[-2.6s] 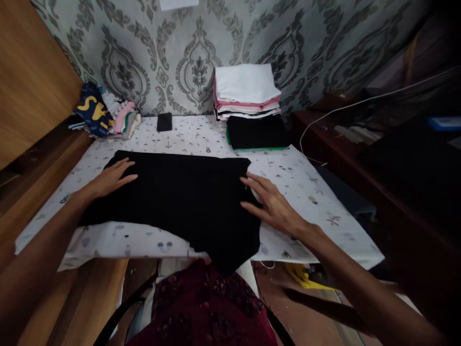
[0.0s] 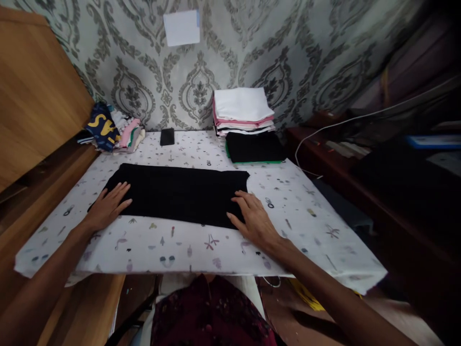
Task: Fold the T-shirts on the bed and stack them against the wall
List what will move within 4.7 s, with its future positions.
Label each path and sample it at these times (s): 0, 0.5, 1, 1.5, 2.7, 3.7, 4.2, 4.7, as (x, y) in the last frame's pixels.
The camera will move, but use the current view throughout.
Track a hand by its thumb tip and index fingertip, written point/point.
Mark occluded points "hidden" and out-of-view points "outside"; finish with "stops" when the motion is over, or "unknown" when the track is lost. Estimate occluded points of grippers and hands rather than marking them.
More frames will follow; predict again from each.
black T-shirt: (179, 194) (180, 195) (187, 194) (180, 197) (200, 196) (203, 200) (205, 192) (206, 196)
left hand: (128, 200)/(130, 186) (128, 198)/(131, 186) (100, 201)/(93, 205) (100, 198)/(96, 204) (162, 208)/(167, 210) (169, 204)/(163, 187) (151, 190)/(150, 180) (178, 176)/(177, 166)
right hand: (228, 211)/(226, 198) (215, 210)/(211, 198) (152, 223)/(146, 215) (133, 168)/(126, 165) (189, 165)/(180, 167) (168, 185)/(169, 170) (162, 211)/(165, 192) (160, 222)/(160, 200)

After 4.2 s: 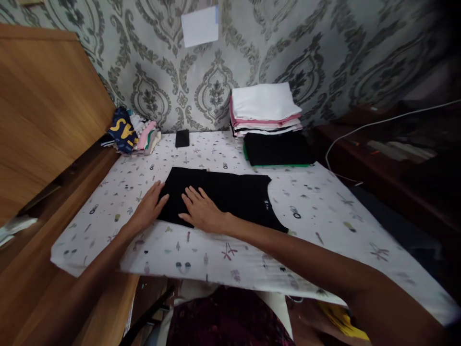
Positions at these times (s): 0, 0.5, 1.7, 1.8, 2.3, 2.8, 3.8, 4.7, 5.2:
black T-shirt: (222, 197) (223, 201) (234, 208) (238, 206) (243, 193) (248, 196) (247, 208) (245, 208) (244, 206)
left hand: (167, 194)/(166, 183) (193, 179)/(193, 169) (210, 186)/(210, 172) (225, 194)/(224, 173) (259, 220)/(267, 205) (279, 226)/(285, 220) (204, 250)/(221, 231) (196, 259)/(211, 239) (222, 168)/(221, 170)
right hand: (178, 215)/(180, 195) (176, 226)/(176, 204) (209, 149)/(205, 165) (215, 151)/(216, 163) (252, 178)/(257, 175) (267, 182)/(276, 181) (220, 177)/(219, 173) (220, 178)/(220, 171) (234, 185)/(237, 174)

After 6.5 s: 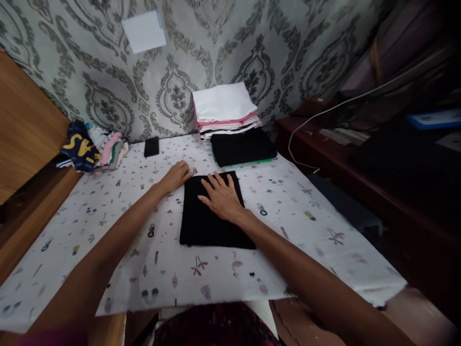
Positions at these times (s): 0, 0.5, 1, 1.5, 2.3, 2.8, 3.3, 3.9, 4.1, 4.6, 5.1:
black T-shirt: (213, 213) (214, 216) (214, 215) (215, 219) (216, 214) (190, 220) (188, 220) stops
left hand: (193, 172)/(189, 175) (213, 206)/(201, 185) (208, 193)/(197, 176) (216, 235)/(206, 197) (194, 226)/(187, 214) (158, 199)/(156, 194) (195, 202)/(187, 187) (178, 206)/(163, 194) (172, 209)/(158, 196) (183, 229)/(171, 206) (161, 202)/(153, 202)
right hand: (198, 194)/(201, 180) (200, 194)/(202, 180) (202, 191)/(207, 177) (201, 190)/(209, 176) (220, 177)/(224, 173) (222, 203)/(231, 199) (186, 189)/(187, 183) (186, 195)/(192, 182) (187, 194)/(191, 182) (188, 210)/(192, 191) (208, 199)/(218, 203)

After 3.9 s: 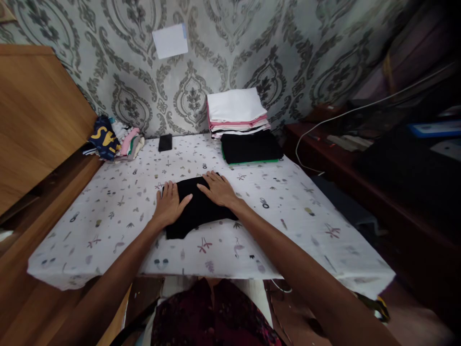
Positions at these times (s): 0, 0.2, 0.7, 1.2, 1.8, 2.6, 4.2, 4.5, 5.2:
black T-shirt: (196, 204) (197, 204) (197, 201) (197, 203) (218, 183) (255, 142) (250, 142) stops
navy T-shirt with yellow print: (104, 138) (104, 138) (104, 138) (104, 138) (104, 138) (104, 138) hidden hidden (179, 193)
left hand: (189, 194)/(176, 184) (184, 196)/(171, 185) (193, 213)/(183, 194) (174, 189)/(168, 189) (194, 172)/(183, 156) (231, 141)/(233, 138) unknown
right hand: (197, 184)/(203, 175) (198, 183)/(202, 175) (199, 196)/(203, 182) (217, 190)/(225, 194) (246, 173)/(251, 172) (277, 138)/(277, 133) (235, 181)/(228, 180) (223, 192)/(216, 192) (219, 211)/(220, 192)

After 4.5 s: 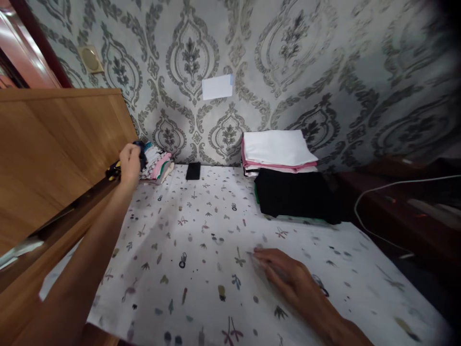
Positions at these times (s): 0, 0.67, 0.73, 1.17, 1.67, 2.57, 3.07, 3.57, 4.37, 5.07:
navy T-shirt with yellow print: hidden (203, 243) (203, 243) (199, 240) (205, 224) (195, 249) (186, 288) (192, 260) (195, 262) (196, 257)
right hand: (262, 262)/(250, 255) (254, 287)/(254, 256) (253, 284)/(251, 251) (219, 255)/(212, 253) (246, 185)/(244, 182) (248, 345)/(241, 343) outside (264, 276)/(265, 277) (216, 238)/(218, 221) (219, 239)/(219, 224)

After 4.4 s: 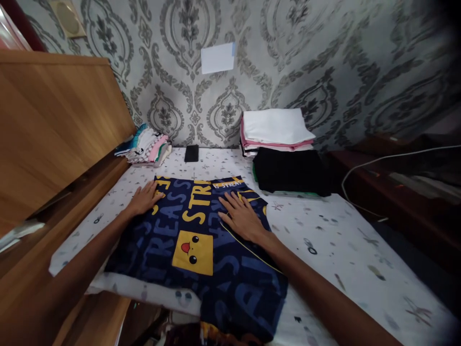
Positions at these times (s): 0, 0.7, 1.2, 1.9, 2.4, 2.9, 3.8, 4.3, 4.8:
navy T-shirt with yellow print: (198, 235) (200, 231) (200, 233) (197, 231) (194, 232) (197, 236) (196, 236) (197, 235) (192, 243)
left hand: (161, 193)/(157, 183) (211, 165)/(209, 160) (202, 194)/(202, 183) (187, 224)/(184, 207) (177, 238)/(175, 216) (160, 251)/(161, 227) (169, 179)/(173, 175) (161, 183)/(162, 185) (152, 200)/(160, 193)
right hand: (219, 213)/(219, 198) (221, 213)/(220, 200) (222, 194)/(227, 183) (207, 231)/(208, 211) (203, 275)/(198, 244) (236, 327)/(224, 289) (232, 177)/(233, 170) (247, 182)/(244, 182) (250, 232)/(238, 225)

